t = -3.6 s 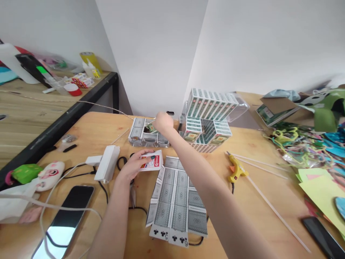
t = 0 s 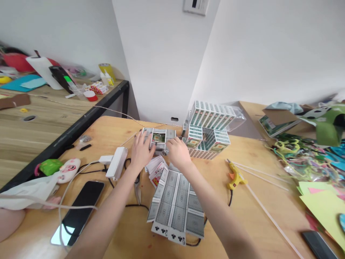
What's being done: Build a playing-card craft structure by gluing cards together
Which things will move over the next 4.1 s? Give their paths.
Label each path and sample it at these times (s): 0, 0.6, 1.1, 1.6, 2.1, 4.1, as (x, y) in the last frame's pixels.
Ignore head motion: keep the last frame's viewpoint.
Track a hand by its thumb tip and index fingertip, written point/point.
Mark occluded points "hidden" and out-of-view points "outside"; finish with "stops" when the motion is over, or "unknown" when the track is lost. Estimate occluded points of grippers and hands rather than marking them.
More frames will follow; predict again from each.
flat panel of glued playing cards: (176, 204) (176, 204) (177, 200) (185, 198) (189, 200) (179, 191)
bunch of loose playing cards with red joker: (157, 170) (157, 170) (157, 170) (161, 171) (167, 176) (159, 160)
grey boxy playing-card structure: (160, 140) (155, 133) (161, 135) stops
left hand: (155, 145)/(153, 135) (157, 142)/(159, 134) (162, 144)/(165, 137) (159, 178)/(159, 156) (163, 175)/(166, 168) (154, 165)/(152, 155)
right hand: (171, 149)/(167, 149) (215, 196)/(214, 191) (198, 195)/(195, 187) (204, 192)/(200, 186) (211, 197)/(208, 189) (199, 185)/(198, 176)

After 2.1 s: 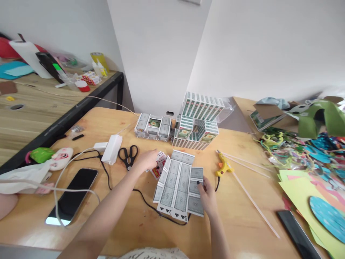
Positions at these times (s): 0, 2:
flat panel of glued playing cards: (179, 186) (170, 178)
bunch of loose playing cards with red joker: (158, 164) (152, 150)
left hand: (155, 164)/(159, 158) (147, 155)/(145, 146)
right hand: (199, 183)/(197, 177) (189, 173)/(189, 165)

